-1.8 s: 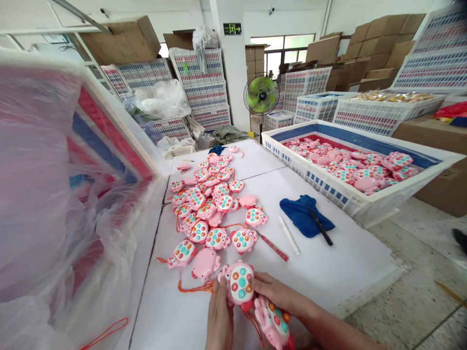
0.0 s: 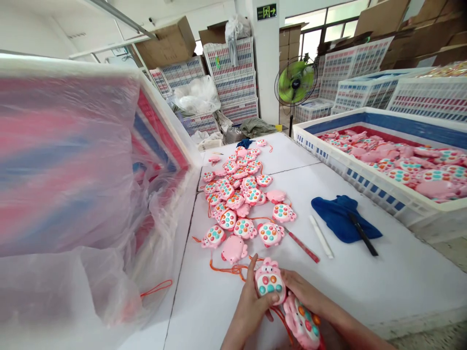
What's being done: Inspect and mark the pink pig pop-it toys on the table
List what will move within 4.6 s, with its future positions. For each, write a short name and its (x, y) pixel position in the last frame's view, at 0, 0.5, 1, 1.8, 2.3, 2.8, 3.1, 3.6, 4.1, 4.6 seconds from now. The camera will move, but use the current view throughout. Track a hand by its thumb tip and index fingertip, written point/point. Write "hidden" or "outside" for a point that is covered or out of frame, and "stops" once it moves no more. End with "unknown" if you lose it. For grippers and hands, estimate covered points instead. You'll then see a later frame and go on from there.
pink pig pop-it toy: (303, 323) (324, 281) hidden hidden hidden hidden hidden hidden hidden hidden
pink pig pop-it toy: (270, 282) (297, 240) hidden hidden hidden hidden hidden hidden hidden hidden
pink pig pop-it toy: (234, 249) (234, 249) (238, 250) (271, 278) (270, 274) (277, 274) (273, 271) (272, 273) (282, 277) (289, 310)
pink pig pop-it toy: (245, 228) (245, 228) (245, 228) (245, 228) (245, 228) (245, 228) (245, 228) (245, 228) (246, 227) (265, 251)
left hand: (277, 289)/(255, 257) (253, 264)/(247, 252) (241, 259)/(232, 242) (263, 277)/(258, 259) (279, 281)/(256, 257) (265, 285)/(274, 284) (270, 280)/(257, 256) (283, 286)/(260, 253) (252, 242)/(249, 228) (265, 267)/(263, 251)
right hand: (280, 270)/(267, 285) (306, 235)/(299, 244) (433, 163)/(414, 173) (279, 266)/(270, 259) (281, 269)/(270, 257) (286, 262)/(272, 256) (282, 263)/(272, 255) (284, 261)/(270, 256) (285, 258)/(279, 263) (273, 270)/(265, 259)

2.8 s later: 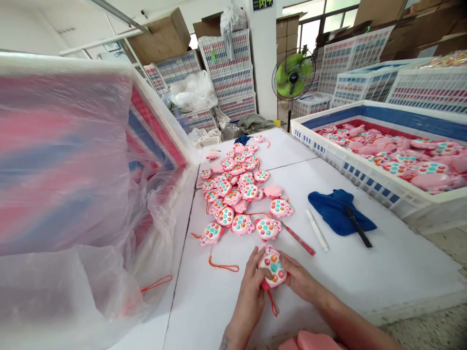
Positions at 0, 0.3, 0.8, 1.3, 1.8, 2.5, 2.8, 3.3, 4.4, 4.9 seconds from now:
pink pig pop-it toy: (272, 267) (269, 265) (267, 267) (278, 270) (284, 301) (288, 311) (291, 313) (293, 314) hidden hidden
pink pig pop-it toy: (242, 225) (242, 225) (242, 225) (243, 223) (261, 246) (262, 274) (261, 273) (265, 277) hidden hidden
pink pig pop-it toy: (212, 233) (212, 233) (212, 233) (212, 233) (212, 233) (212, 233) (212, 233) (212, 233) (239, 261) (265, 260)
left hand: (261, 278)/(270, 277) (266, 274)/(254, 251) (278, 279)/(257, 248) (248, 238)/(246, 224) (262, 261)/(259, 246) (255, 263)/(255, 253) (270, 292)/(256, 253) (258, 269)/(256, 254) (236, 274)/(236, 257) (250, 271)/(247, 252)
right hand: (281, 256)/(269, 251) (278, 257)/(268, 250) (279, 255)/(266, 251) (280, 252)/(274, 257) (268, 264)/(261, 253) (266, 273)/(258, 270) (268, 271)/(258, 275) (269, 272)/(259, 277) unknown

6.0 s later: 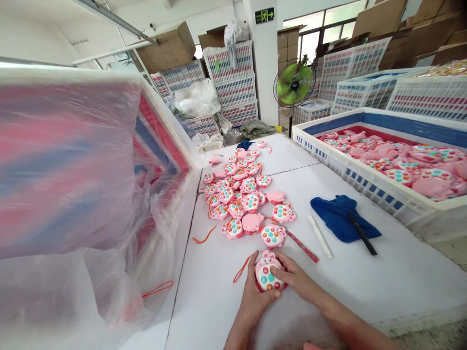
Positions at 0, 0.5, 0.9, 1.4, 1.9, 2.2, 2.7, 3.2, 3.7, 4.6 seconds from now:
pink pig pop-it toy: (269, 272) (268, 271) (268, 272) (269, 273) (269, 271) (275, 265) (388, 147) hidden hidden hidden
pink pig pop-it toy: (274, 235) (274, 235) (274, 235) (274, 235) (274, 235) (274, 235) (269, 235) (264, 263) (268, 269) (272, 273)
left hand: (280, 292)/(259, 252) (278, 286)/(258, 252) (279, 284)/(258, 252) (262, 271)/(259, 254) (278, 288)/(258, 253) (269, 282)/(252, 250) (254, 267)/(253, 251) (256, 264)/(250, 248) (280, 284)/(260, 249) (276, 280)/(256, 250)
right hand: (272, 268)/(266, 260) (275, 263)/(265, 256) (278, 258)/(265, 254) (273, 274)/(264, 253) (277, 261)/(267, 252) (283, 248)/(274, 244) (269, 239)/(269, 222) (270, 276)/(271, 239) (273, 263)/(267, 249) (273, 263)/(266, 261)

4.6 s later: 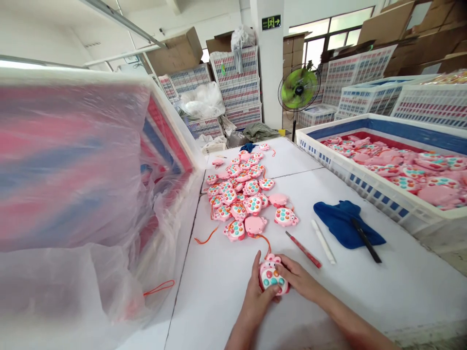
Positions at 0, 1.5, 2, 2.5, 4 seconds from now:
pink pig pop-it toy: (286, 217) (268, 266) (269, 269) (270, 270) (274, 276)
left hand: (278, 283)/(258, 252) (275, 279)/(257, 252) (278, 279)/(262, 258) (282, 280)/(263, 259) (267, 266)/(267, 261)
right hand: (276, 267)/(268, 264) (276, 258)/(270, 253) (278, 259)/(269, 258) (280, 260)/(270, 261) (279, 265)/(269, 266)

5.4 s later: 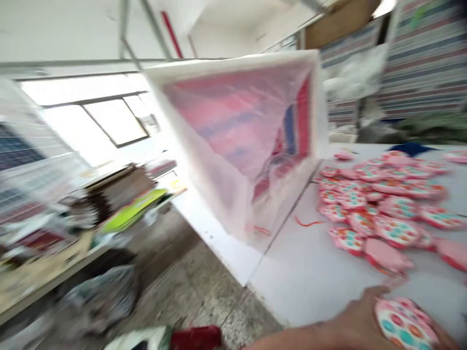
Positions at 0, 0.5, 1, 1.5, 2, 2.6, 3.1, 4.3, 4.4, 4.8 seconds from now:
pink pig pop-it toy: (404, 324) (399, 333) (396, 341) (393, 323) (402, 308) (408, 318) hidden hidden hidden hidden
pink pig pop-it toy: (347, 240) (347, 240) (347, 240) (347, 240) (347, 240) (347, 240) (343, 230) (398, 317) (399, 316) outside

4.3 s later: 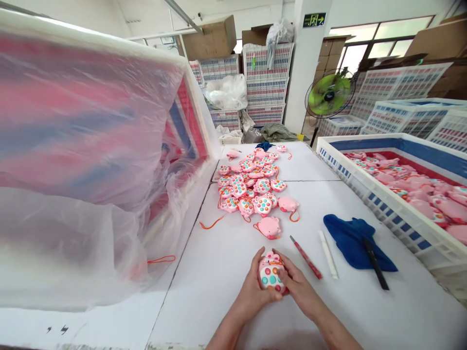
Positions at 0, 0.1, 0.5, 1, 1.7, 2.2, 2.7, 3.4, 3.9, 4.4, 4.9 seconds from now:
pink pig pop-it toy: (271, 273) (272, 272) (348, 206) hidden hidden hidden hidden hidden hidden hidden hidden
pink pig pop-it toy: (269, 227) (269, 227) (269, 227) (262, 231) (269, 267) (270, 269) (269, 269) (274, 282) (274, 301) (274, 302) (275, 311)
red craft knife: (306, 258) (306, 258) (306, 258) (306, 258) (306, 258) (306, 258) (301, 250) (305, 278) (301, 312) (314, 325) (300, 314)
left hand: (281, 290)/(265, 249) (283, 295)/(265, 249) (260, 262)/(256, 249) (259, 262)/(259, 252) (259, 262)/(262, 249) (266, 269)/(263, 251) (276, 281)/(263, 251) (278, 300)/(274, 270) (281, 314)/(271, 285) (280, 313)/(272, 286) (280, 320)/(279, 290)
right hand: (280, 267)/(273, 252) (282, 264)/(273, 254) (352, 217)/(346, 211) (261, 236)/(261, 222) (278, 258)/(270, 250) (277, 260)/(267, 251) (292, 256)/(287, 249) (304, 275)/(299, 275) (297, 306)/(289, 306) (297, 316)/(285, 312) (290, 306)/(286, 311)

